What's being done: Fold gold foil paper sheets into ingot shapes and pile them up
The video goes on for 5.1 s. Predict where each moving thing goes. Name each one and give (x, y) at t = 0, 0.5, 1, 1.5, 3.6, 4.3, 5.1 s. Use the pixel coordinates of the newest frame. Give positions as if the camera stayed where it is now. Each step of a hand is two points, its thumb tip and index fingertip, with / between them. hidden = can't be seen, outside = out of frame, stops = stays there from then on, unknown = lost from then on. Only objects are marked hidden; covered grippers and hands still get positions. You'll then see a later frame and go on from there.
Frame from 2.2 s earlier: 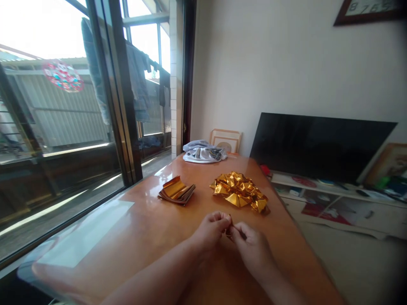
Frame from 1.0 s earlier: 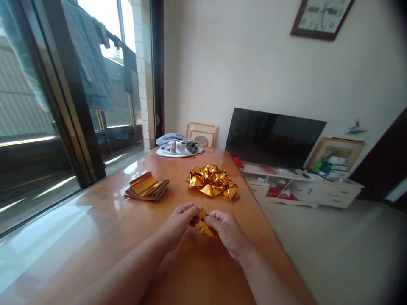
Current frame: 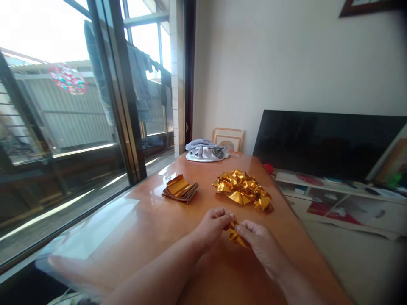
gold foil paper ingot: (237, 235) (232, 226) (233, 225) (232, 224) (234, 238) (237, 221) (241, 218)
left hand: (236, 216)/(233, 223) (228, 207)/(226, 219) (231, 211)/(229, 219) (230, 208)/(229, 215) (239, 234)/(237, 237) (242, 216)/(239, 224) (241, 220)/(240, 229)
right hand: (237, 225)/(237, 236) (239, 224)/(238, 237) (240, 224)/(236, 230) (242, 222)/(242, 233) (242, 228)/(245, 240) (243, 219)/(240, 218) (245, 217)/(242, 223)

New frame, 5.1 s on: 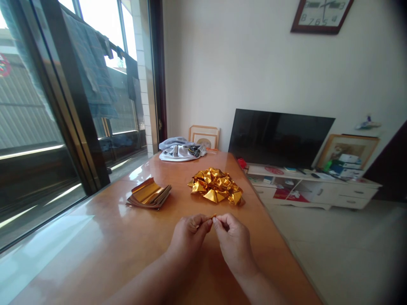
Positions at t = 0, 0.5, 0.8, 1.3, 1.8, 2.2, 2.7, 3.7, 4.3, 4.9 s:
gold foil paper ingot: (212, 219) (211, 219) (213, 220) (211, 220) (211, 231) (210, 237) (209, 236) (209, 243) (213, 234) (215, 227)
left hand: (212, 222)/(212, 231) (211, 222)/(210, 233) (213, 222)/(214, 233) (212, 220)/(212, 230) (214, 223)/(212, 233) (216, 227)/(212, 236) (216, 225)/(213, 236) (213, 234)/(213, 238) (211, 234)/(212, 228) (205, 231)/(206, 216)
right hand: (215, 219)/(213, 225) (216, 218)/(215, 221) (218, 218)/(218, 221) (219, 217)/(217, 220) (218, 220)/(217, 222) (218, 224)/(217, 225) (217, 222)/(217, 227) (213, 229)/(214, 235) (222, 219)/(222, 228) (228, 212)/(230, 222)

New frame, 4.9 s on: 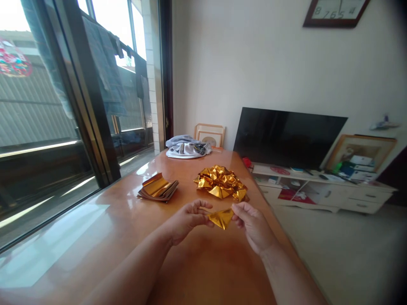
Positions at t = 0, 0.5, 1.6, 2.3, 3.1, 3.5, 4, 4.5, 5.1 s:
gold foil paper ingot: (221, 219) (221, 215) (218, 211) (217, 209) stops
left hand: (211, 221)/(212, 209) (211, 215)/(213, 214) (209, 209)/(210, 208) (210, 212)/(208, 208) (212, 214)/(210, 209) (211, 210)/(209, 208) (207, 213)/(207, 211) (210, 214)/(208, 202) (211, 216)/(213, 203)
right hand: (234, 205)/(235, 215) (238, 201)/(234, 210) (232, 207)/(231, 211) (228, 212)/(229, 210) (230, 215)/(229, 212) (228, 215)/(227, 214) (225, 215)/(225, 212) (223, 213)/(219, 207) (223, 214)/(218, 206)

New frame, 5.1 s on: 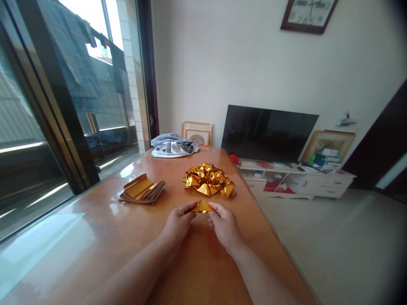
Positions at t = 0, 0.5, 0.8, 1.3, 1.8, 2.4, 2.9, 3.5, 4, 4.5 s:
left hand: (198, 215)/(200, 202) (196, 215)/(199, 203) (196, 214)/(200, 203) (195, 217)/(198, 209) (193, 219)/(199, 210) (194, 219)/(201, 210) (193, 218)/(200, 211) (194, 218)/(200, 210) (193, 217)/(199, 211) (198, 209)/(199, 204)
right hand: (210, 212)/(206, 204) (209, 213)/(204, 205) (209, 212)/(205, 206) (209, 214)/(208, 212) (209, 213)/(206, 212) (210, 213)/(206, 212) (209, 214)/(204, 213) (210, 214)/(209, 217) (212, 213)/(209, 218) (214, 210)/(212, 216)

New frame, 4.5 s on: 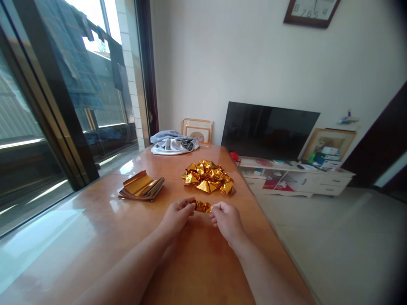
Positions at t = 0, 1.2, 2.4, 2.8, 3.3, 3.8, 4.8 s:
left hand: (197, 205)/(199, 201) (193, 198)/(197, 207) (196, 201)/(201, 210) (195, 201)/(201, 209) (195, 198)/(201, 198) unknown
right hand: (213, 207)/(211, 213) (206, 215)/(201, 209) (208, 214)/(205, 218) (209, 215)/(207, 217) (214, 204)/(211, 212) (213, 207)/(211, 215) (212, 207)/(213, 219)

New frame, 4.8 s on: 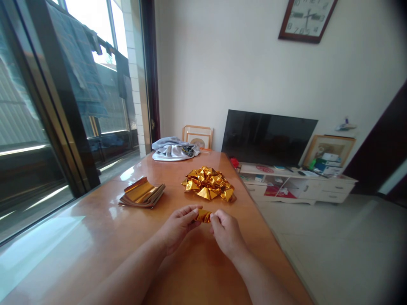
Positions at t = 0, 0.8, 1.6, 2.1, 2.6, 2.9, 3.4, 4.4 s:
gold foil paper ingot: (203, 216) (197, 205) (186, 197) (186, 194) (191, 194) (191, 189) (187, 177) (189, 178)
left hand: (200, 211)/(203, 208) (189, 201)/(198, 206) (187, 198)/(187, 199) (188, 197)/(185, 199) (195, 199)/(189, 190) (195, 193)/(191, 185) (198, 184)/(193, 178) (203, 196)/(199, 188)

